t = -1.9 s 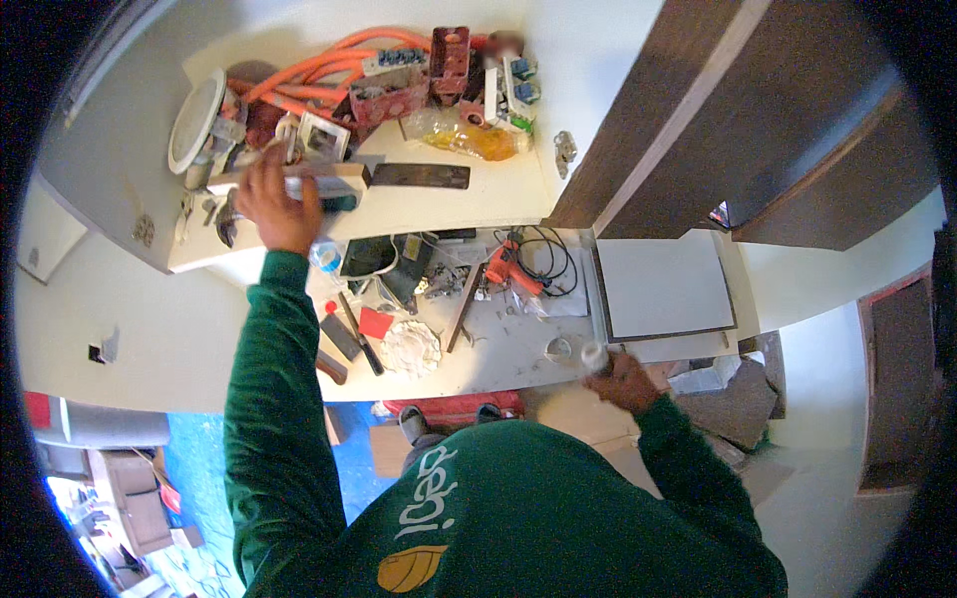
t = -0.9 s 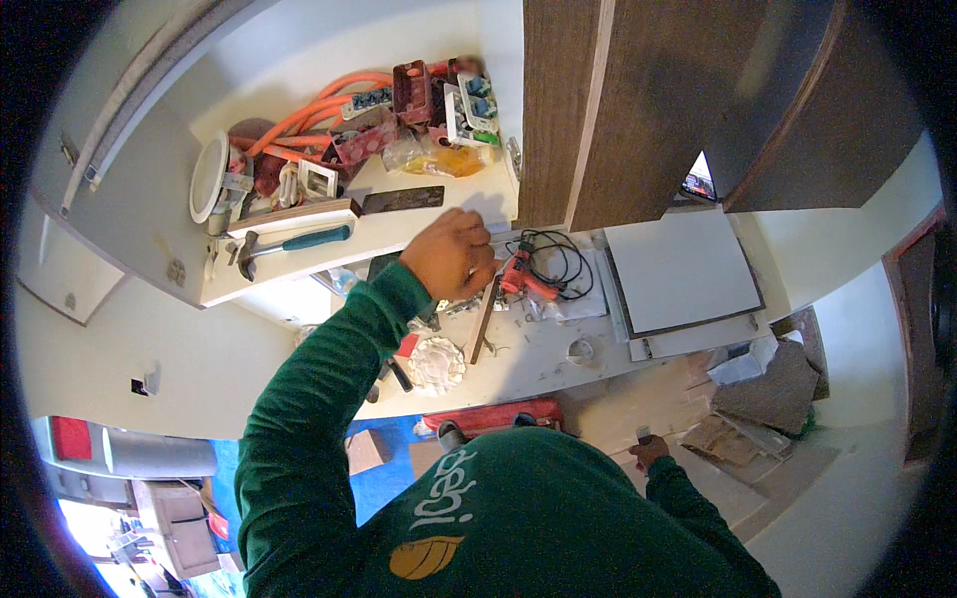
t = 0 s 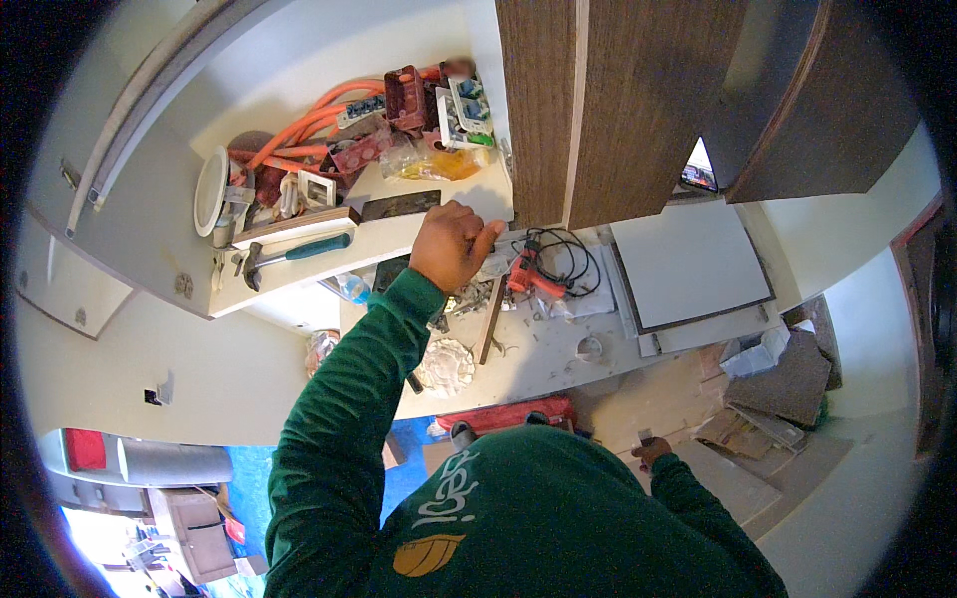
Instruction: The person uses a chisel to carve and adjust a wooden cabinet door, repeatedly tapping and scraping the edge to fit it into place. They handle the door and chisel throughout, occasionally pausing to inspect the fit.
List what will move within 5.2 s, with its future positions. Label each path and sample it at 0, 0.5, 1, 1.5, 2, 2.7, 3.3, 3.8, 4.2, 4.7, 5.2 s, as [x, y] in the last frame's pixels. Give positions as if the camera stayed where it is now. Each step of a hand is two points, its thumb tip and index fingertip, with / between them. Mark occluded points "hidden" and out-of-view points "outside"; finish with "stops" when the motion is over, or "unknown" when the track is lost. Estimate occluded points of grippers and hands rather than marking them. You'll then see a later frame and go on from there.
wooden-handled chisel: [648, 443] [645, 438] [645, 435] [645, 431] [642, 437] [654, 390] [579, 171] [451, 89] [448, 73] [446, 63] [451, 61]
left hand: [489, 241]/[480, 236] [520, 224]/[508, 221] [519, 222]/[505, 218] [521, 223]/[505, 219] [514, 233]/[505, 211] [371, 199]/[355, 199] [259, 227]/[242, 215] [279, 244]/[260, 214] [275, 241]/[252, 217] [266, 226]/[245, 223] [265, 227]/[240, 226]
right hand: [631, 452]/[641, 450] [628, 447]/[637, 447] [628, 444]/[637, 443] [628, 441]/[636, 442] [625, 445]/[632, 446] [640, 386]/[643, 380] [596, 99]/[566, 113] [383, 34]/[413, 41] [374, 32]/[419, 32] [363, 20]/[398, 22] [368, 19]/[410, 16]

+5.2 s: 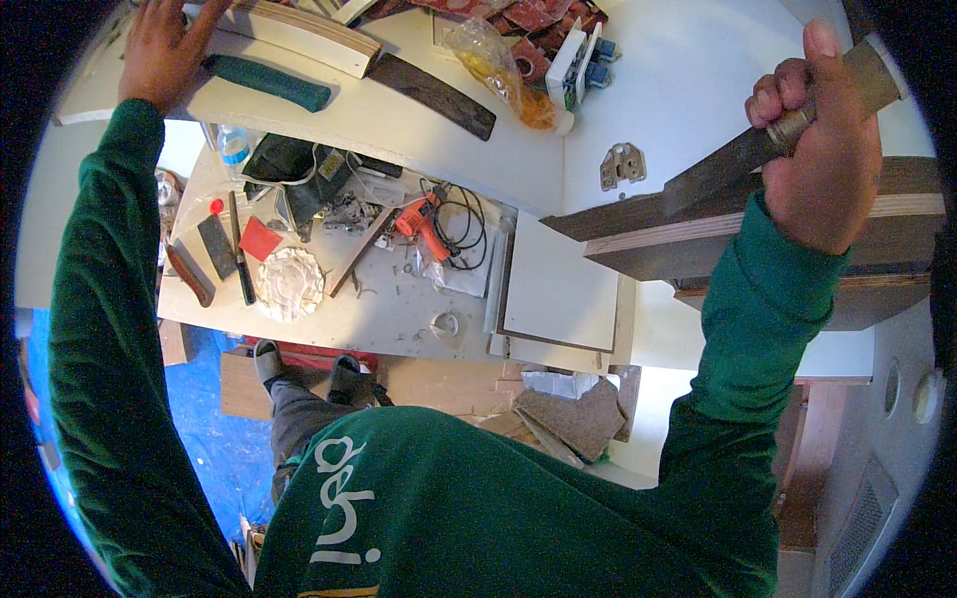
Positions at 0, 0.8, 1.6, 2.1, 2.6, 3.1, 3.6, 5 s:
wooden-handled chisel: [785, 132] [780, 128] [771, 148] [768, 138] [777, 134] [780, 149] [770, 148] [779, 192]
left hand: outside [184, 34]/outside [189, 37]/outside [186, 32]/outside [185, 31]/outside [189, 39]/outside [200, 31]/outside [222, 6]/outside
right hand: [820, 40]/[814, 74] [795, 21]/[796, 62] [798, 36]/[790, 67] [800, 14]/[805, 62] [802, 22]/[801, 64] [808, 66]/[796, 88] [806, 70]/[789, 89] [817, 120]/[783, 134]

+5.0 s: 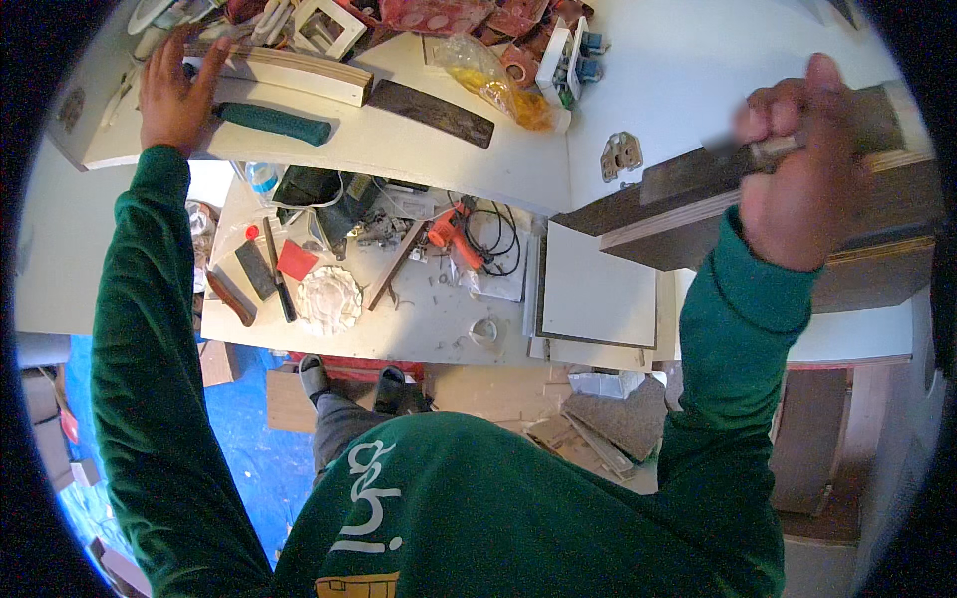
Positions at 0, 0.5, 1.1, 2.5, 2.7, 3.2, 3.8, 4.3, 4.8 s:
wooden-handled chisel: [769, 152] [770, 149] [764, 141] [756, 163] [739, 166] [770, 160] [767, 154] [750, 156] [740, 159]
right hand: [793, 67]/[763, 90] [789, 61]/[769, 92] [778, 52]/[769, 91] [801, 89]/[783, 113] [746, 65]/[741, 102] [803, 76]/[776, 115] [766, 61]/[768, 107] [775, 71]/[759, 101] [769, 74]/[756, 104]

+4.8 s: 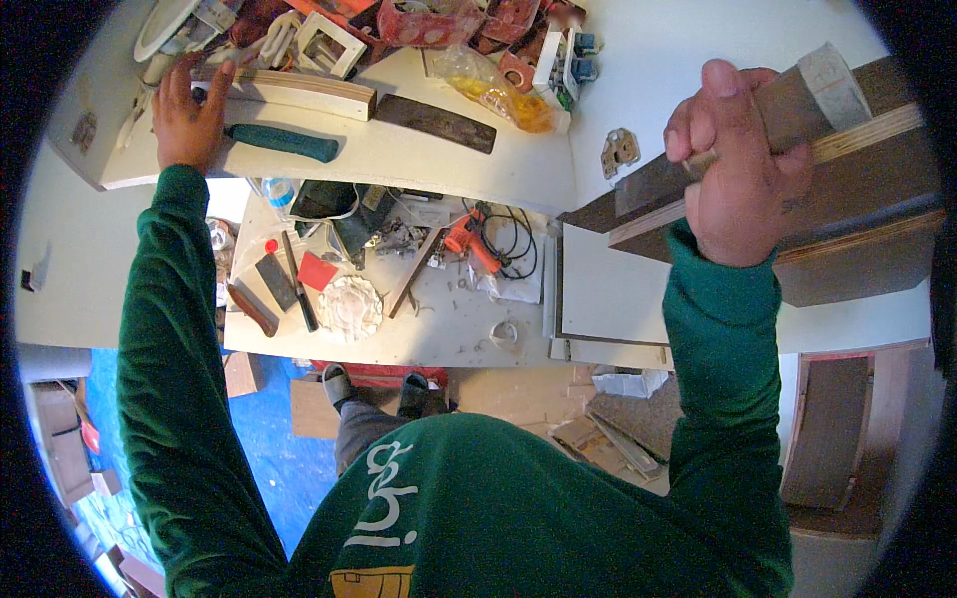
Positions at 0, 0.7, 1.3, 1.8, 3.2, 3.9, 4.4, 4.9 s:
wooden-handled chisel: [725, 145] [727, 154] [738, 167] [720, 152] [706, 152] [696, 148] [662, 138] [691, 138]
right hand: [743, 56]/[737, 88] [706, 81]/[711, 97] [740, 94]/[753, 114] [686, 74]/[706, 83] [674, 90]/[700, 98] [648, 96]/[679, 103] [599, 96]/[633, 103] [638, 74]/[677, 85]

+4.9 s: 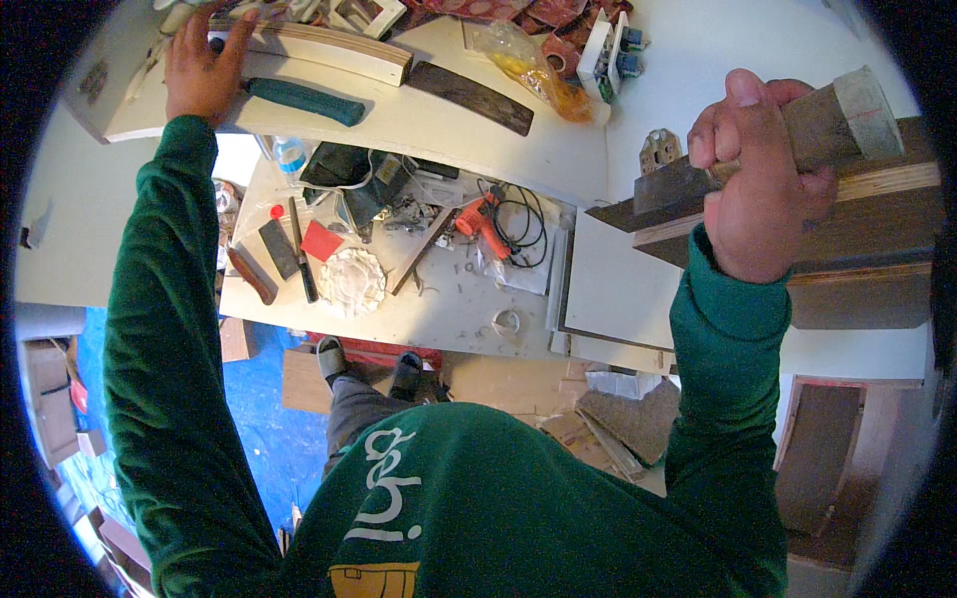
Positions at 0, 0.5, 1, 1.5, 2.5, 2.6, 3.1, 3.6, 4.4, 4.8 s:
wooden-handled chisel: [751, 154] [732, 156] [703, 144] [733, 155] [711, 177] [729, 185] [720, 179] [805, 328] [526, 454] [522, 431]
left hand: [238, 23]/[212, 5] [249, 32]/[229, 4] [253, 30]/[225, 6] [254, 28]/[223, 7] [247, 21]/[217, 3] [251, 23]/[222, 2] [247, 21]/[218, 5] [239, 22]/[211, 6] [574, 204]/[581, 188] [571, 206]/[575, 189]
right hand: [708, 79]/[742, 98] [689, 88]/[715, 109] [665, 97]/[689, 103] [683, 96]/[709, 108] [678, 126]/[703, 137] [682, 125]/[706, 136] [674, 124]/[698, 134] [767, 309]/[789, 283] [508, 456]/[515, 456] [506, 435]/[513, 436]

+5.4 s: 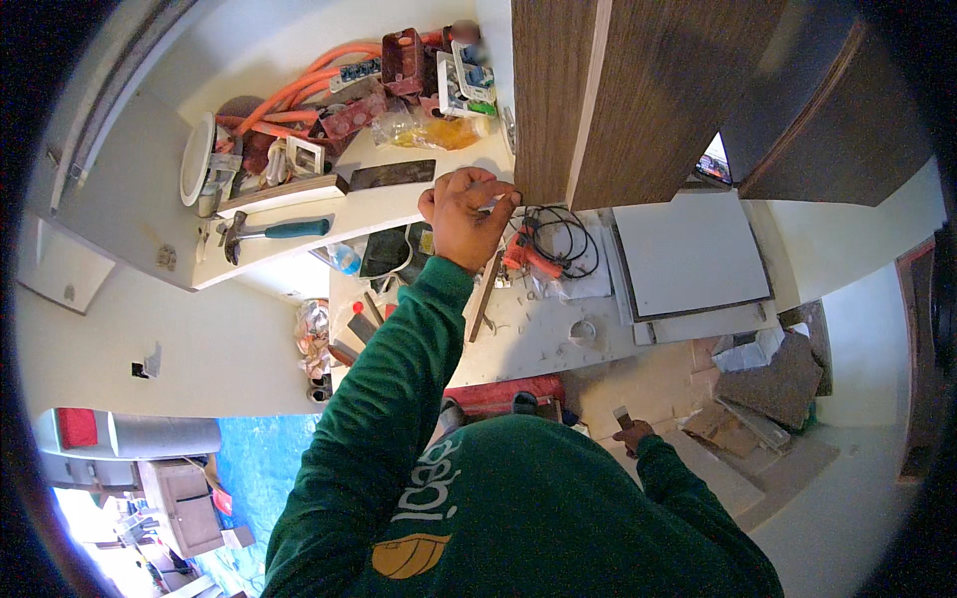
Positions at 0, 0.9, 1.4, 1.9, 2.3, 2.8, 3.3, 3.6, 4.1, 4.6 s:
wooden-handled chisel: [628, 428] [631, 426] [629, 423] [630, 423] [628, 417] [640, 395] [637, 236] [538, 120] [601, 27] [467, 57]
left hand: [510, 201]/[507, 193] [509, 261]/[512, 220] [522, 178]/[514, 178] [520, 162]/[520, 163] [520, 190]/[518, 184] [514, 277]/[509, 285] [407, 157]/[392, 155] [399, 157]/[383, 151] stops
right hand: [612, 437]/[621, 435] [613, 436]/[624, 436] [610, 432]/[619, 433] [610, 437]/[619, 437] [610, 428]/[621, 427] [618, 396]/[630, 396] [707, 227]/[628, 143] [542, 64]/outside outside [440, 30]/outside

